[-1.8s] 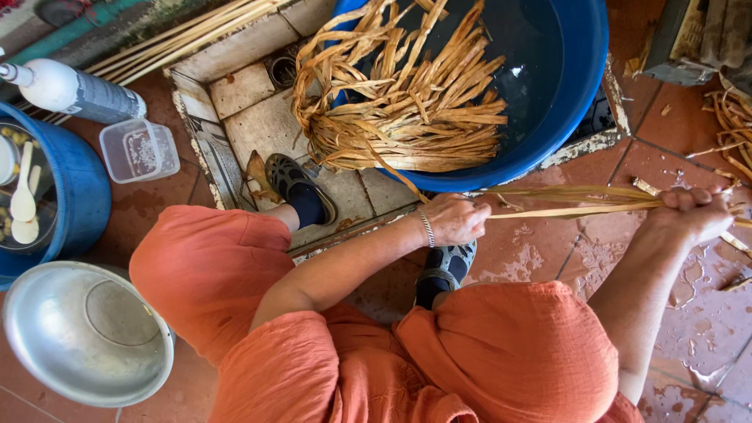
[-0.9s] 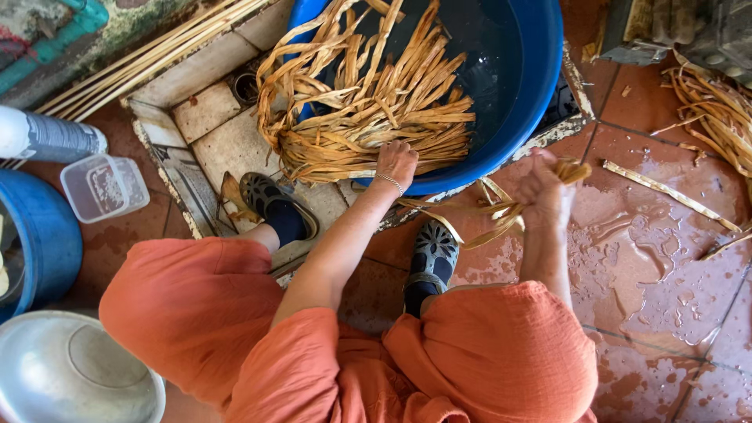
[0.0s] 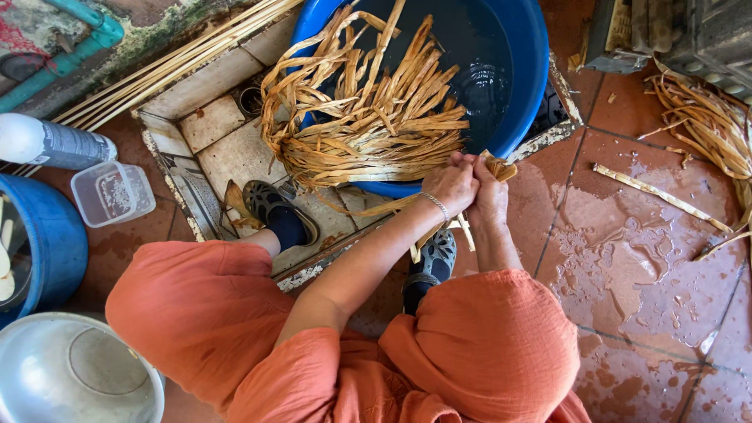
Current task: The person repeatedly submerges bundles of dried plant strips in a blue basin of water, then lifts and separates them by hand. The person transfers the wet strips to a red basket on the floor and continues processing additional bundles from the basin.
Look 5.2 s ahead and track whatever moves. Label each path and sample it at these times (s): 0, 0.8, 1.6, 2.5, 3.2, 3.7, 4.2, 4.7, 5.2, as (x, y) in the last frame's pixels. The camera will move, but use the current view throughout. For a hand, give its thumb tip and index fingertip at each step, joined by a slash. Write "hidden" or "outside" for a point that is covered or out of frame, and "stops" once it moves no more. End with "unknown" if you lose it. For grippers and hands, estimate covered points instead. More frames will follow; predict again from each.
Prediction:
long bunch of tan plant strips: (476, 182) (544, 182) (499, 206) (482, 187) (493, 182) (543, 182) (590, 183) (509, 209) (487, 193)
left hand: (476, 174)/(466, 172) (426, 230)/(418, 229) (406, 178)/(403, 180) (440, 194)/(439, 187) (485, 190)/(471, 187) (436, 224)/(429, 220) (375, 204)/(376, 202) (417, 181)/(412, 180) (447, 191)/(449, 188)
right hand: (481, 156)/(470, 158) (617, 163)/(610, 159) (528, 149)/(525, 164) (503, 152)/(493, 147) (520, 157)/(511, 159) (628, 147)/(620, 142) (646, 137)/(631, 144) (517, 158)/(521, 159) (502, 151)/(495, 145)

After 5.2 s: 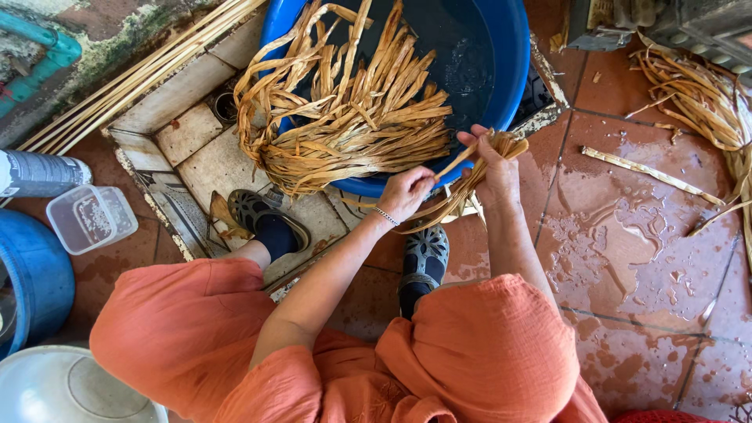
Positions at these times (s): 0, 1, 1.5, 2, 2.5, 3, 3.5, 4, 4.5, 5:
long bunch of tan plant strips: (472, 180) (539, 141) (535, 169) (486, 185) (458, 178) (463, 165) (424, 191) (497, 153) (557, 175) (566, 195)
left hand: (432, 181)/(435, 178) (404, 191)/(396, 199) (399, 170)/(399, 172) (402, 165)/(398, 163) (429, 163)/(422, 159) (441, 135)/(441, 137) (415, 164)/(413, 156) (424, 190)/(417, 192) (364, 200)/(362, 197) (412, 179)/(406, 178)
right hand: (484, 135)/(477, 130) (597, 96)/(587, 101) (573, 108)/(562, 126) (486, 141)/(486, 142) (466, 128)/(461, 123) (458, 134)/(457, 127) (431, 149)/(421, 146) (570, 113)/(560, 117) (649, 118)/(638, 124) (627, 143)/(626, 159)

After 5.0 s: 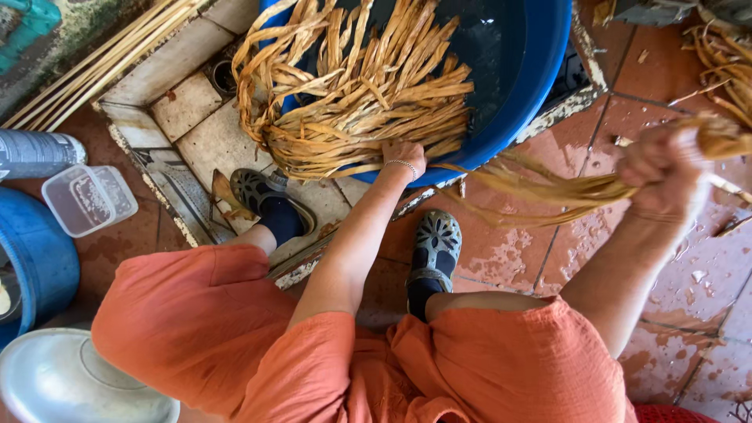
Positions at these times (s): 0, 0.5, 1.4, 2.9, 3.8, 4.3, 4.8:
long bunch of tan plant strips: (593, 188) (499, 167) (510, 110) (510, 23) (580, 35) (616, 57) (591, 40)
tangled heap of tan plant strips: (353, 106) (353, 106) (353, 106) (353, 106) (353, 106) (353, 106) (350, 72)
left hand: (423, 159)/(415, 158) (447, 118)/(447, 114) (509, 43)/(505, 29) outside (432, 91)/(416, 105) (379, 122)/(370, 132) (292, 57)/(289, 18)
right hand: (673, 132)/(669, 151) (501, 111)/(495, 106) (535, 14)/(534, 16) outside outside outside outside

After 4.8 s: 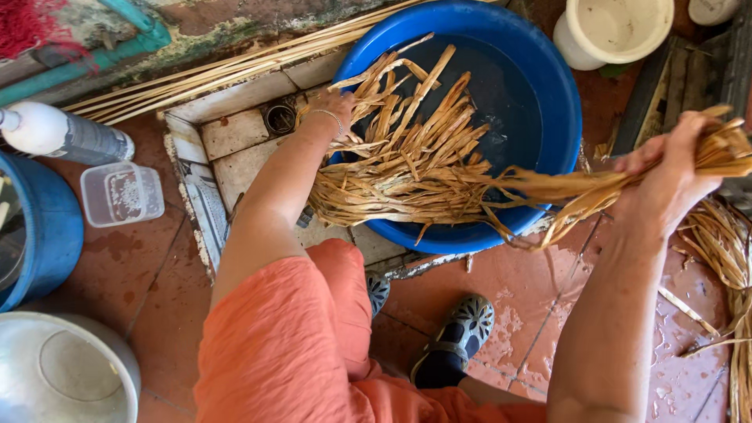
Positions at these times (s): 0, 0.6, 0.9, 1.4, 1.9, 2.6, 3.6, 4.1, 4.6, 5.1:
long bunch of tan plant strips: (593, 188) (578, 206) (582, 216) (592, 226) (624, 205) (607, 212) (592, 202) (566, 205) (533, 191) (513, 175)
tangled heap of tan plant strips: (397, 159) (398, 157) (401, 160) (408, 164) (390, 78) (389, 119) (367, 145) (371, 159) stops
left hand: (342, 127)/(348, 98) (382, 177)/(352, 143) (396, 186)/(363, 150) (376, 180)/(373, 170) (363, 76)/(391, 45) (410, 198)/(400, 123) (346, 201)/(354, 157) (356, 118)/(358, 120) (555, 118)/(554, 118) (551, 129)/(536, 142)
right hand: (695, 124)/(687, 126) (611, 147)/(626, 143) (622, 155)/(631, 150) (636, 166)/(646, 167) outside (674, 174)/(694, 165) (714, 173)/(691, 186) (613, 150)/(640, 142) (599, 126)/(582, 97) (586, 117)/(574, 121)

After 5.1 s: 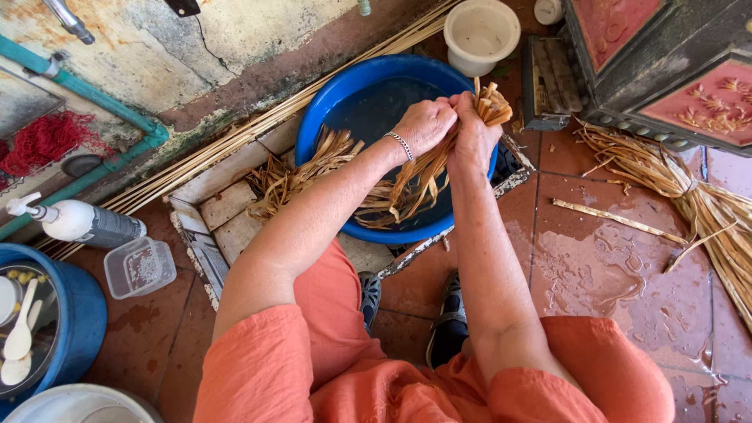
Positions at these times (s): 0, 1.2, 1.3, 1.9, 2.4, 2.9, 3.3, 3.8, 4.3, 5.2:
long bunch of tan plant strips: (441, 153) (504, 153) (509, 154) (453, 189) (446, 166) (451, 158) (465, 165) (466, 161) (453, 166) (441, 160)
left hand: (451, 111)/(448, 125) (339, 199)/(342, 193) (342, 212)/(345, 206) (352, 222)/(359, 205) (422, 166)/(429, 150) (448, 129)/(445, 136) (420, 141)/(424, 119) (419, 132)/(420, 129) (408, 117)/(411, 111) (445, 125)/(442, 141)

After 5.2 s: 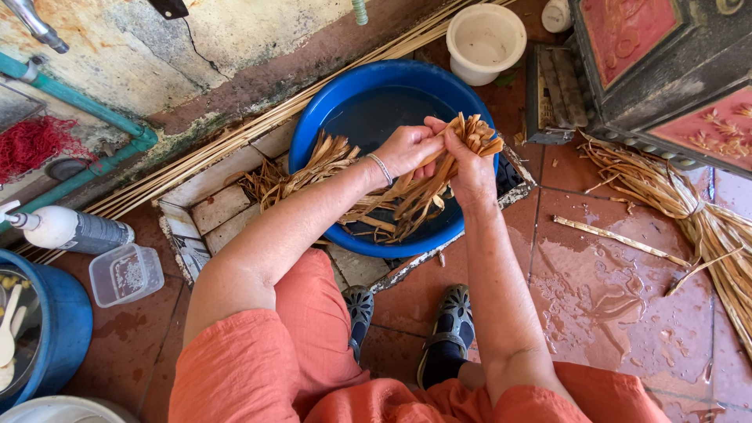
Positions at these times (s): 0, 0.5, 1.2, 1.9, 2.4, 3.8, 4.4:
long bunch of tan plant strips: (438, 176) (443, 184) (489, 194) (540, 200) (532, 185) (450, 185) (452, 190)
left hand: (444, 139)/(441, 155) (455, 149)/(448, 173) (432, 208)/(425, 224) (396, 231)/(385, 244) (317, 241)/(317, 241) (432, 162)/(434, 161) (455, 161)/(447, 182)
right hand: (450, 130)/(439, 122) (467, 131)/(461, 136) (560, 169)/(547, 165) (636, 188)/(628, 185) (619, 143)/(615, 154) (459, 138)/(466, 132) (488, 131)/(491, 131)

